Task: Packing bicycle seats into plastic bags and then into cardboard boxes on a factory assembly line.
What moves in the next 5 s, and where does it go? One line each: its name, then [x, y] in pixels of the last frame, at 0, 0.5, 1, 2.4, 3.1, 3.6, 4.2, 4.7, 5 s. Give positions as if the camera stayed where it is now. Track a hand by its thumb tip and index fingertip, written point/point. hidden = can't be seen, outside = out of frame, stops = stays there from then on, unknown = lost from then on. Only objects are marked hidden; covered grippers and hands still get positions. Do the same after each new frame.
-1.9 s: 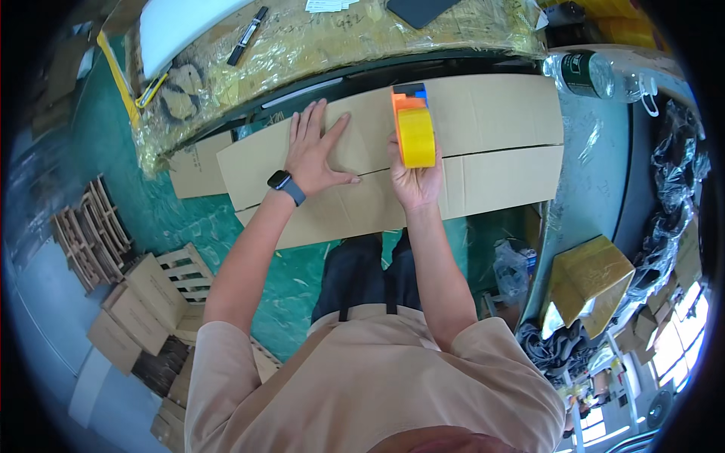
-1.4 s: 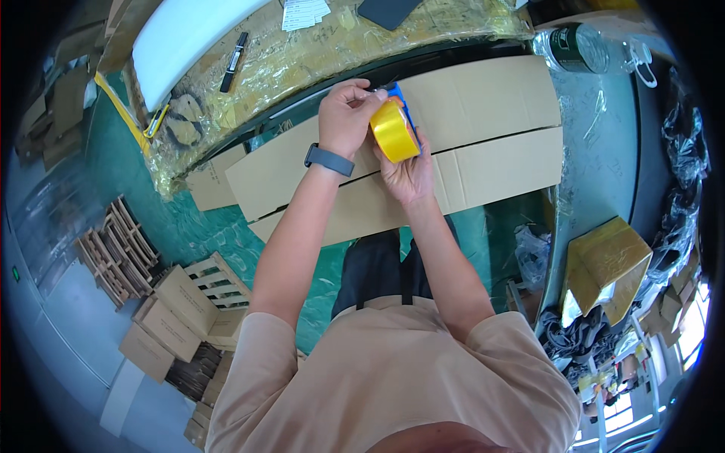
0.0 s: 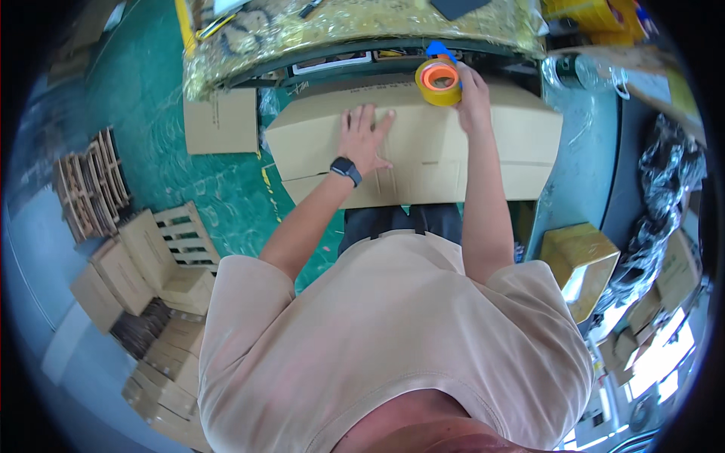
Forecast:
blue and orange tape dispenser with yellow tape: [438, 76] [446, 128] [427, 186] [318, 186] [280, 115] [503, 175] [510, 164] [583, 157] [583, 157]
long brown cardboard box: [413, 145] [414, 154] [379, 119] [379, 119] [379, 119] [379, 119] [394, 138] [394, 136] [390, 120]
left hand: [389, 164]/[391, 111] [394, 181]/[402, 132] [390, 116]/[396, 64] [234, 199]/[236, 172] [266, 83]/[269, 95] [435, 122]/[411, 99] [487, 140]/[469, 112] [404, 114]/[374, 93] [303, 90]/[271, 88]
right hand: [464, 66]/[451, 63] [427, 106]/[443, 110] [421, 187]/[434, 175] [334, 203]/[308, 187] [280, 126]/[280, 112] [507, 191]/[502, 172] [509, 173]/[515, 155] [545, 129]/[551, 119] outside

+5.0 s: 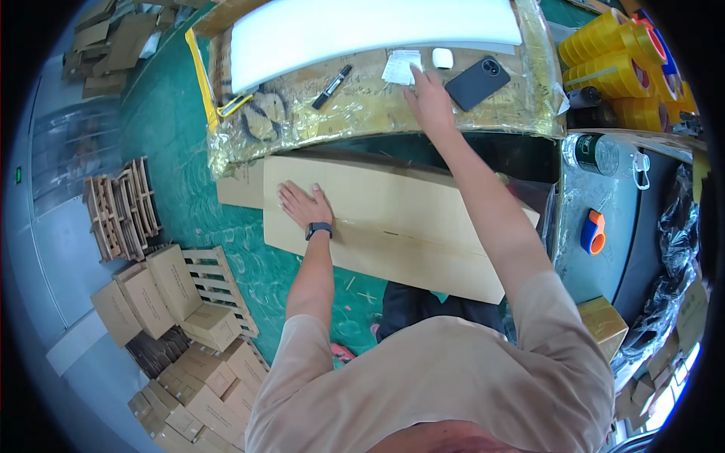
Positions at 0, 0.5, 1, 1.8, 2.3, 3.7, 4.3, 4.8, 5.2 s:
small white label sticker: [401, 68] [400, 85] [512, 311] [564, 314] [569, 342] [520, 292] [506, 216] hidden hidden
left hand: [315, 185]/[286, 182] [322, 186]/[295, 181] [517, 310]/[519, 306] [555, 314]/[548, 302] [561, 347]/[558, 336] [510, 303]/[518, 299] [423, 250]/[415, 228] [259, 185]/[253, 189] [256, 170]/[259, 184]
right hand: [407, 86]/[414, 69] [407, 100]/[406, 92] [529, 311]/[523, 307] [569, 332]/[566, 334] [564, 365]/[564, 362] [530, 275]/[514, 276] [521, 200]/[517, 197] unknown

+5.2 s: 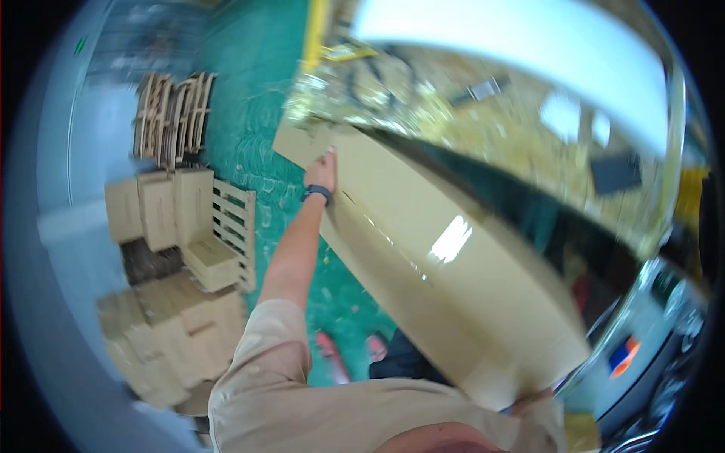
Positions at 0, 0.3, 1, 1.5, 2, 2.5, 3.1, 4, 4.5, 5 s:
long brown cardboard box: [442, 266] [445, 261] [399, 275] [261, 215] [206, 194] [198, 200] [218, 211] [209, 236] stops
left hand: [337, 146]/[332, 160] [311, 170]/[313, 182] [253, 280]/[268, 281] [194, 282]/[206, 283] [169, 278]/[179, 281] [173, 278]/[184, 280] [177, 258]/[184, 262] [188, 204]/[193, 204] [178, 203]/[181, 202] [142, 129]/[143, 126]

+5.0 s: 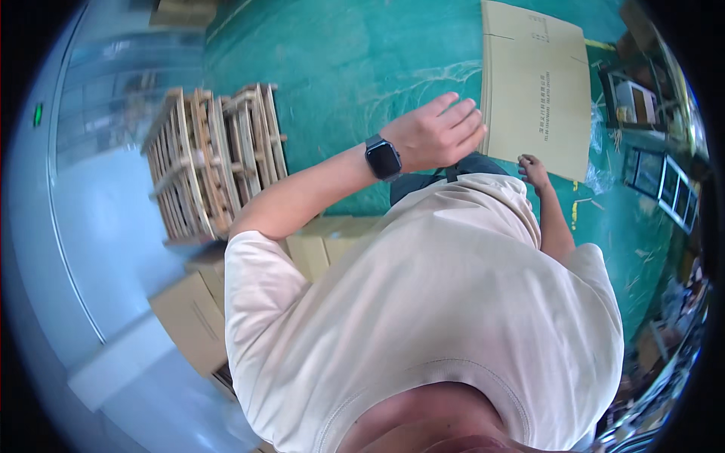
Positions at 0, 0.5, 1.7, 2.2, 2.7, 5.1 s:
stack of flattened cardboard boxes: [536, 91] [536, 91] [500, 86] [546, 92] [635, 120] [630, 163]
left hand: [459, 138]/[477, 126] [535, 48]/[546, 49] [441, 57]/[453, 47] [455, 59]/[463, 49] [531, 49]/[533, 46] [646, 243]/[640, 243]
right hand: [519, 157]/[520, 156] [546, 135]/[546, 137] [489, 122]/[479, 110] [521, 135]/[511, 127] [650, 161]/[640, 161] [657, 336]/[655, 338]

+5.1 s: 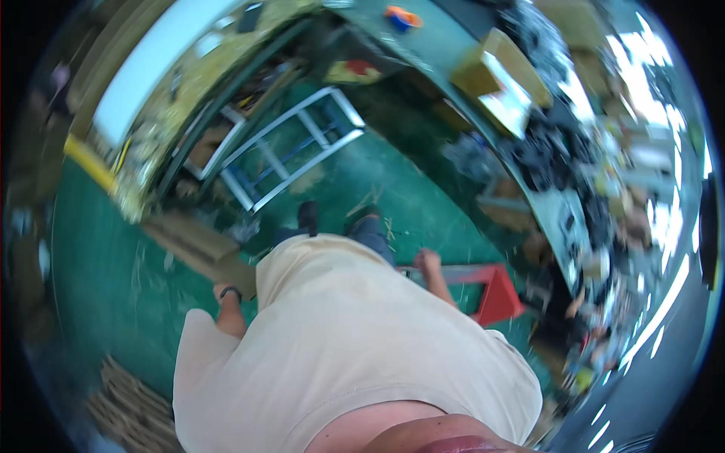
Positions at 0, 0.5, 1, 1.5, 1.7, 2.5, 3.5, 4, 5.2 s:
blue and orange tape dispenser with yellow tape: [402, 18] [402, 18] [402, 18] [402, 18] [402, 18] [402, 18] [402, 18] [402, 18] [268, 34]
long brown folding cardboard box: [230, 275] [292, 282] [287, 251] [274, 220] [204, 279] [270, 168] [275, 123] [304, 105] [310, 118]
left hand: [225, 276]/[226, 280] [373, 296]/[376, 305] [282, 363]/[274, 351] unknown
right hand: [417, 253]/[420, 254] [439, 127]/[435, 127] [426, 101]/[420, 101] [353, 39]/outside [367, 3]/outside [293, 60]/[271, 63] [342, 47]/[333, 43] [288, 60]/[280, 51] [256, 22]/[255, 25]

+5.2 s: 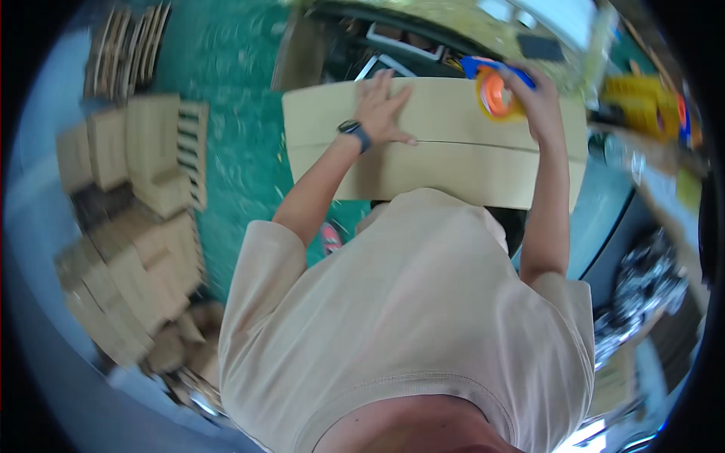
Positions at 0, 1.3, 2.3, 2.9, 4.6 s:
blue and orange tape dispenser with yellow tape: [498, 88] [445, 223] [344, 156] [372, 135] [602, 229]
long brown folding cardboard box: [436, 142] [443, 132] [443, 132] [443, 132] [446, 118]
left hand: [412, 142]/[410, 86] [421, 136]/[420, 91] [257, 145]/[256, 135] [314, 101]/[308, 114] [297, 102]/[279, 115]
right hand: [504, 72]/[507, 68] [437, 220]/[447, 210] [356, 173]/[335, 155] [379, 151]/[367, 133] [589, 156]/[581, 156]

